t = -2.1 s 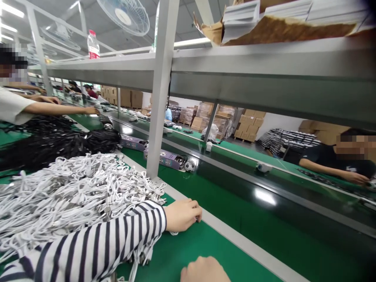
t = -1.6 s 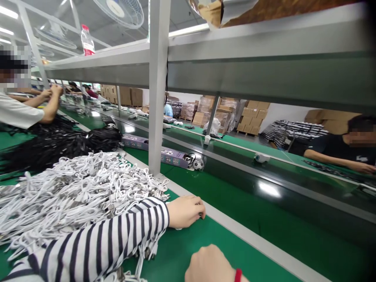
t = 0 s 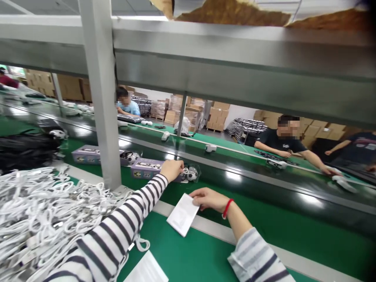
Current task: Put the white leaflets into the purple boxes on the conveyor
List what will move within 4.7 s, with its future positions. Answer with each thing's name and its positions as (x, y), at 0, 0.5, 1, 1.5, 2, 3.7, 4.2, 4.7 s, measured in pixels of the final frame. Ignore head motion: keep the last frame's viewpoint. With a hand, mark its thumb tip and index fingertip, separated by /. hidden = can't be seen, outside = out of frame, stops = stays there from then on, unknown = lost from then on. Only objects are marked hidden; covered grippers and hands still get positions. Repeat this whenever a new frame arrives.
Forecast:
white folded leaflet: (183, 215) (215, 147) (211, 154) (211, 176) hidden hidden hidden hidden
white folded leaflet: (147, 270) (147, 270) (147, 270) (147, 270) (147, 270) hidden hidden (208, 157)
purple product box: (153, 170) (162, 174) (171, 176) (185, 180) (193, 183) hidden (212, 198) (212, 198)
purple product box: (94, 155) (94, 155) (94, 155) (94, 155) (94, 155) (94, 155) (94, 155) (171, 181)
coiled white USB cable: (184, 171) (192, 175) hidden hidden hidden hidden hidden hidden
coiled white USB cable: hidden hidden hidden hidden hidden (139, 242) (185, 185) (209, 180)
left hand: (183, 171)/(183, 170) (190, 173)/(188, 174) (198, 177)/(196, 178) (192, 171)/(193, 171) (183, 167)/(182, 167) (139, 250)/(141, 244) (183, 189)/(182, 184) (207, 184)/(204, 181)
right hand: (193, 205)/(188, 200) (222, 157)/(225, 155) (218, 160)/(219, 158) (222, 176)/(219, 175) (221, 176)/(224, 176) unknown

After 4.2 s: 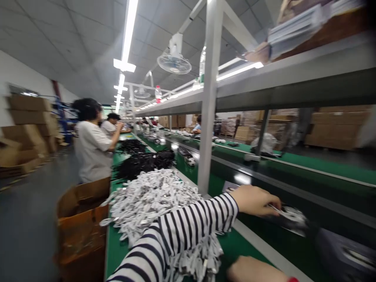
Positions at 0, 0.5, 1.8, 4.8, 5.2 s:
white folded leaflet: hidden (331, 186) outside hidden hidden
purple product box: (253, 201) (258, 202) (331, 239) hidden hidden
coiled white USB cable: (284, 213) (332, 224) hidden hidden hidden
left hand: (281, 216)/(278, 211) (328, 229)/(320, 223) (347, 257)/(323, 219) outside/(259, 276) (211, 212)/(211, 207)
right hand: outside (360, 190)/(352, 190) outside unknown

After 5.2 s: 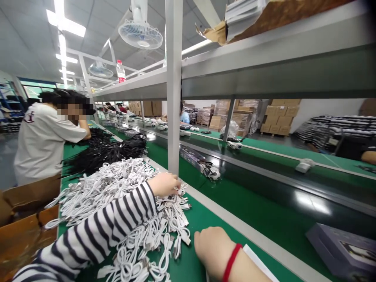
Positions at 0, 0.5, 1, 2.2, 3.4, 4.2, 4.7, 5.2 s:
white folded leaflet: (218, 265) (218, 268) (226, 243) hidden hidden hidden hidden hidden
white folded leaflet: hidden hidden hidden (242, 269) (242, 269) (244, 278) (252, 235) (255, 230)
purple product box: (194, 159) (194, 159) (208, 158) (224, 163) hidden (259, 181) stops
coiled white USB cable: (181, 188) (218, 170) (223, 174) hidden hidden hidden hidden hidden
left hand: (178, 193)/(179, 190) (217, 170)/(218, 170) (219, 169)/(221, 172) (212, 161)/(210, 158) unknown
right hand: (204, 249)/(200, 245) (218, 277)/(210, 248) (229, 227)/(221, 227) (240, 181)/(234, 177) (235, 209)/(244, 214) outside/(231, 245) (247, 214)/(249, 217) (254, 210)/(255, 215)

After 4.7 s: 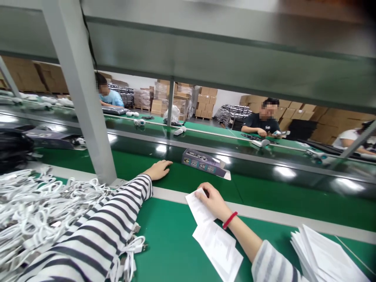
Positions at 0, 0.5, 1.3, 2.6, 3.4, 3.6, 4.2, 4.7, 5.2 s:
white folded leaflet: (200, 208) (201, 202) (196, 184) (196, 187) (185, 185) (188, 184) (189, 185) (182, 181) (181, 181)
coiled white USB cable: hidden hidden hidden (129, 223) (137, 238) (140, 228) (127, 216) (136, 215) (157, 154)
left hand: (168, 169)/(172, 163) (168, 169)/(174, 168) (173, 170)/(178, 169) (132, 225)/(127, 234) (144, 254)/(136, 233) (139, 235)/(138, 227) (129, 223)/(132, 218) (133, 226)/(136, 211) (156, 154)/(155, 153)
right hand: (195, 192)/(196, 194) (199, 187)/(200, 189) (196, 173)/(196, 174) (193, 174)/(197, 175) (184, 172)/(187, 176) (186, 170)/(189, 174) (189, 174)/(191, 171) (187, 173)/(185, 171) (188, 172)/(186, 170)

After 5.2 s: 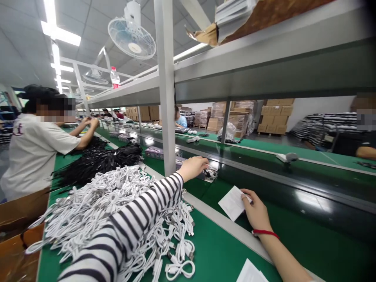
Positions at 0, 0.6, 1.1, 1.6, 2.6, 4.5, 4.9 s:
white folded leaflet: (234, 203) (234, 198) (237, 195) hidden hidden hidden hidden
white folded leaflet: (250, 273) (250, 273) (250, 273) (250, 273) (250, 273) (222, 165) (241, 165)
purple product box: (187, 166) (192, 167) (197, 169) (207, 175) (219, 180) (231, 184) (231, 184)
coiled white USB cable: hidden hidden hidden hidden (194, 175) hidden (216, 156)
left hand: (209, 167)/(208, 167) (212, 170)/(216, 170) (223, 177)/(228, 171) (196, 157)/(198, 157) (204, 161)/(203, 164) unknown
right hand: (243, 195)/(240, 192) (246, 192)/(243, 190) (249, 190)/(249, 186) unknown

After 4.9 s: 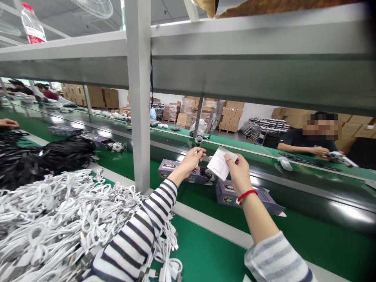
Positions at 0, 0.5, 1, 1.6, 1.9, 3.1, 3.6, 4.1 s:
white folded leaflet: (221, 163) (221, 168) (221, 158) (237, 177) hidden hidden hidden hidden
purple product box: (179, 172) (179, 172) (179, 172) (211, 181) (216, 182) (236, 202) stops
coiled white USB cable: (197, 154) (205, 162) (205, 160) (187, 158) hidden hidden hidden (188, 167)
left hand: (206, 152)/(207, 153) (218, 164)/(215, 164) (217, 159)/(217, 160) (190, 163)/(189, 162) (196, 172)/(190, 174) (199, 186)/(198, 183) (193, 172)/(191, 171) (190, 167)/(190, 169)
right hand: (225, 154)/(226, 156) (228, 159)/(229, 162) (226, 160)/(225, 156) (240, 180)/(239, 177) (233, 177)/(239, 174) (225, 188)/(228, 189) unknown

